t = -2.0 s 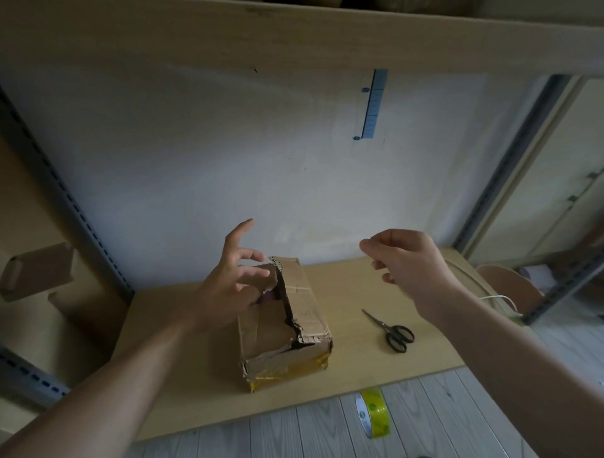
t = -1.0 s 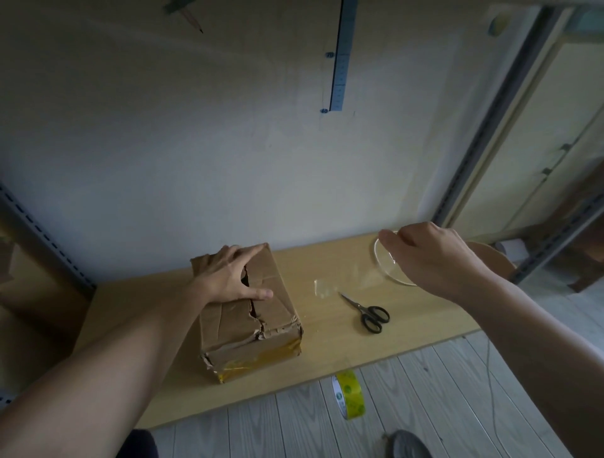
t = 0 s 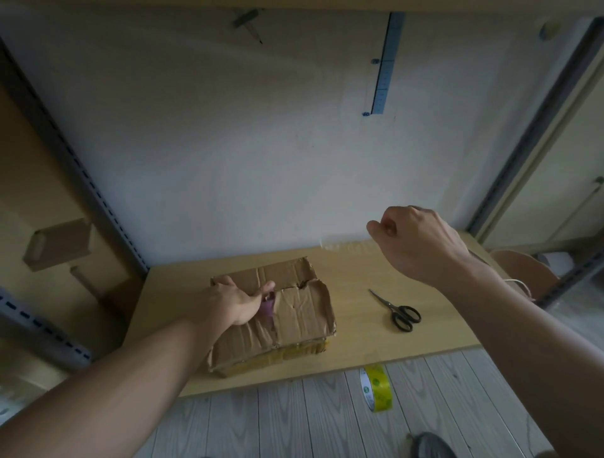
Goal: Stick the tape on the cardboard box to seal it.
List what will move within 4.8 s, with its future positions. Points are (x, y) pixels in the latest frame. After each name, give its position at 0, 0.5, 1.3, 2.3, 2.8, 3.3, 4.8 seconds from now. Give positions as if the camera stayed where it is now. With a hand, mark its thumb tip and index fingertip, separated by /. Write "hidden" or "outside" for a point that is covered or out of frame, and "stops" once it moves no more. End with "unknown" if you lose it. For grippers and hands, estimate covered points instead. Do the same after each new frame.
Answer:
strip of clear tape: (345, 246) (322, 216) (299, 225) (329, 208) (303, 211) (321, 219) (314, 264)
left hand: (269, 279)/(215, 278) (254, 336)/(244, 300) (236, 312)/(232, 300) (219, 260)/(218, 259) (271, 347)/(260, 282) (260, 343)/(271, 273) (287, 268)/(298, 245)
right hand: (373, 218)/(385, 237) (343, 225)/(350, 212) (331, 234)/(332, 211) (334, 241)/(338, 208) (341, 241)/(340, 218) (347, 239)/(345, 226) (320, 261)/(325, 264)

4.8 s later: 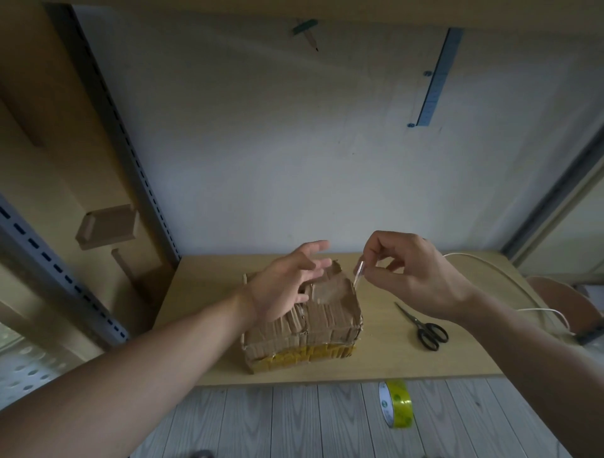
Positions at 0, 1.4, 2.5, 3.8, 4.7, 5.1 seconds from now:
strip of clear tape: (358, 271) (301, 274) (308, 273) (292, 283) (295, 285) (297, 282)
left hand: (328, 272)/(336, 250) (264, 266)/(262, 270) (273, 270)/(269, 280) (261, 283)/(252, 294) stops
right hand: (364, 269)/(369, 272) (338, 267)/(339, 264) (340, 267)/(341, 271) (320, 277)/(326, 286) (325, 276)/(335, 285) (324, 276)/(337, 284)

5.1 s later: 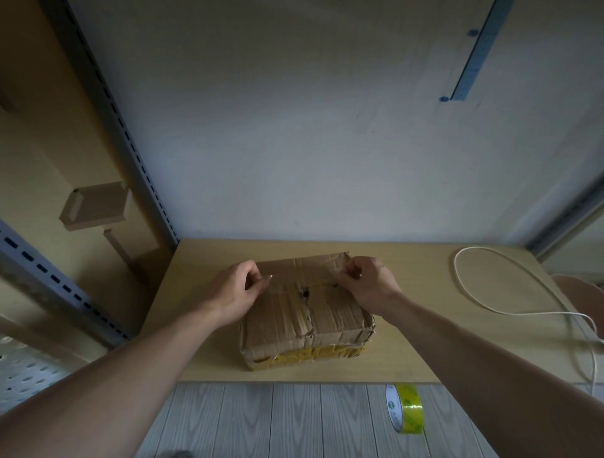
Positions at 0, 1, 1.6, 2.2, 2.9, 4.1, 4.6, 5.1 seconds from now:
left hand: (268, 276)/(257, 285) (274, 271)/(265, 276) (266, 273)/(259, 281) (264, 284)/(259, 288) (300, 291)/(265, 291) (289, 282)/(241, 258) (292, 287)/(240, 261) (293, 272)/(253, 244)
right hand: (335, 272)/(348, 281) (342, 268)/(355, 279) (337, 270)/(347, 271) (341, 271)/(348, 261) (342, 277)/(352, 269) (339, 269)/(353, 254) (285, 258)/(308, 252) (328, 237)/(340, 251)

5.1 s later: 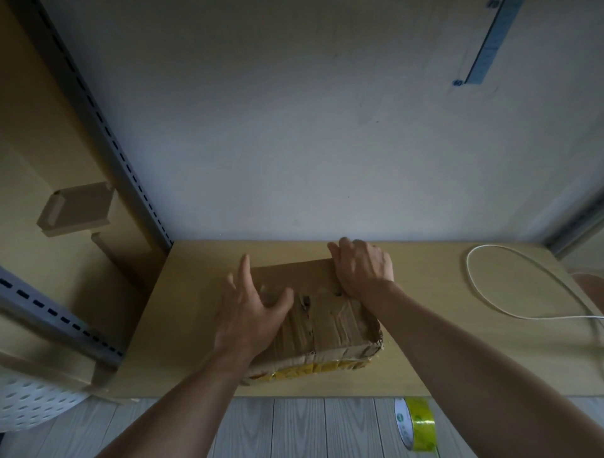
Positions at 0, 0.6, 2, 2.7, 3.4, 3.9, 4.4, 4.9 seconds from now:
left hand: (291, 279)/(247, 248) (288, 250)/(270, 269) (293, 269)/(280, 267) (262, 258)/(264, 260) (259, 260)/(254, 272) (284, 277)/(261, 268) (290, 291)/(238, 286) (282, 294)/(248, 296)
right hand: (330, 239)/(343, 253) (328, 253)/(330, 265) (311, 265)/(330, 260) (277, 254)/(285, 272) (279, 269)/(283, 266) (322, 252)/(337, 254) (311, 297)/(359, 270) (315, 294)/(357, 276)

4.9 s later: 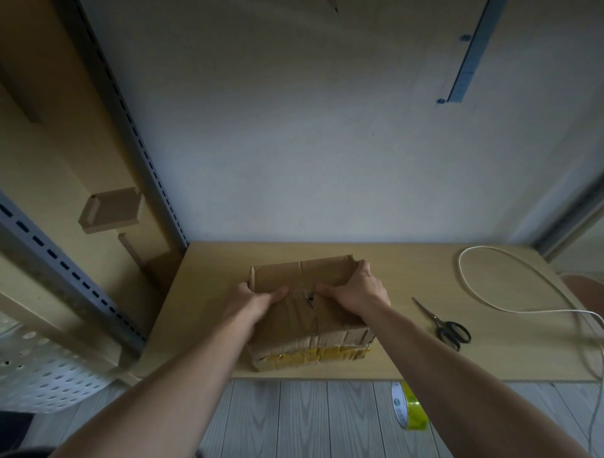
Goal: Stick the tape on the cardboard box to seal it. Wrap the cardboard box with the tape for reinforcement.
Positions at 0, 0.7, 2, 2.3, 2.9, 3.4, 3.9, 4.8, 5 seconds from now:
brown cardboard box: (310, 312) (308, 310) (323, 308) stops
yellow tape roll: (409, 406) (409, 406) (426, 423) (425, 411) (395, 365) (356, 291) (354, 325) (384, 350) (389, 334)
left hand: (289, 284)/(259, 288) (285, 295)/(250, 300) (393, 364)/(396, 378) (381, 339)/(391, 354) (351, 293)/(341, 294) (315, 239)/(312, 243) (337, 268)/(335, 271) (374, 294)/(371, 297) (374, 281)/(372, 283)
right hand: (318, 284)/(355, 270) (374, 296)/(364, 318) (420, 394)/(418, 400) (415, 366)/(412, 375) (361, 305)/(354, 322) (342, 252)/(343, 239) (342, 311)/(345, 314) (364, 341)/(357, 339) (373, 332)/(363, 328)

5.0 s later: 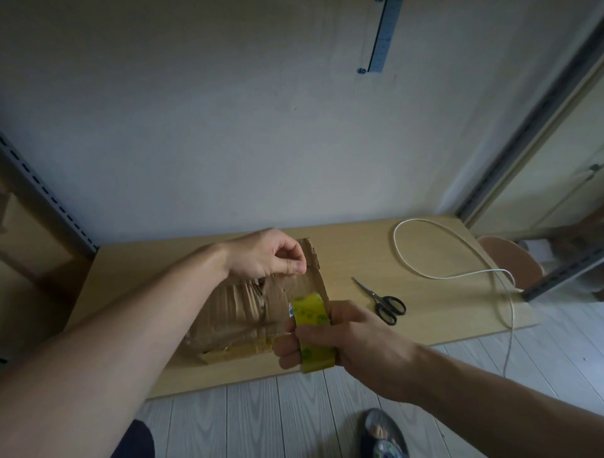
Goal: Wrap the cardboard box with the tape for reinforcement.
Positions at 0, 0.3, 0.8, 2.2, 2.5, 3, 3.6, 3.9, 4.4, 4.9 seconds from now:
brown cardboard box: (255, 304) (255, 304) (261, 298) (267, 305) (273, 319) (272, 313) stops
yellow tape roll: (312, 332) (301, 358) (313, 310) (280, 257) (277, 269) (285, 239) (337, 233) (328, 237) (324, 233) (324, 245)
left hand: (304, 271)/(302, 273) (303, 288)/(302, 289) (317, 265)/(317, 271) (248, 276)/(248, 277) (244, 292)/(245, 293) (231, 230)/(231, 233) (206, 256)/(205, 252) (204, 257)/(205, 256) (202, 252)/(204, 251) (209, 262)/(214, 261)
right hand: (298, 331)/(288, 329) (280, 353)/(276, 345) (283, 307)/(292, 300) (283, 280)/(284, 274) (284, 294)/(283, 285) (299, 257)/(295, 233) (356, 231)/(346, 226) (348, 234)/(338, 228) (344, 228)/(334, 224) (340, 240)/(331, 234)

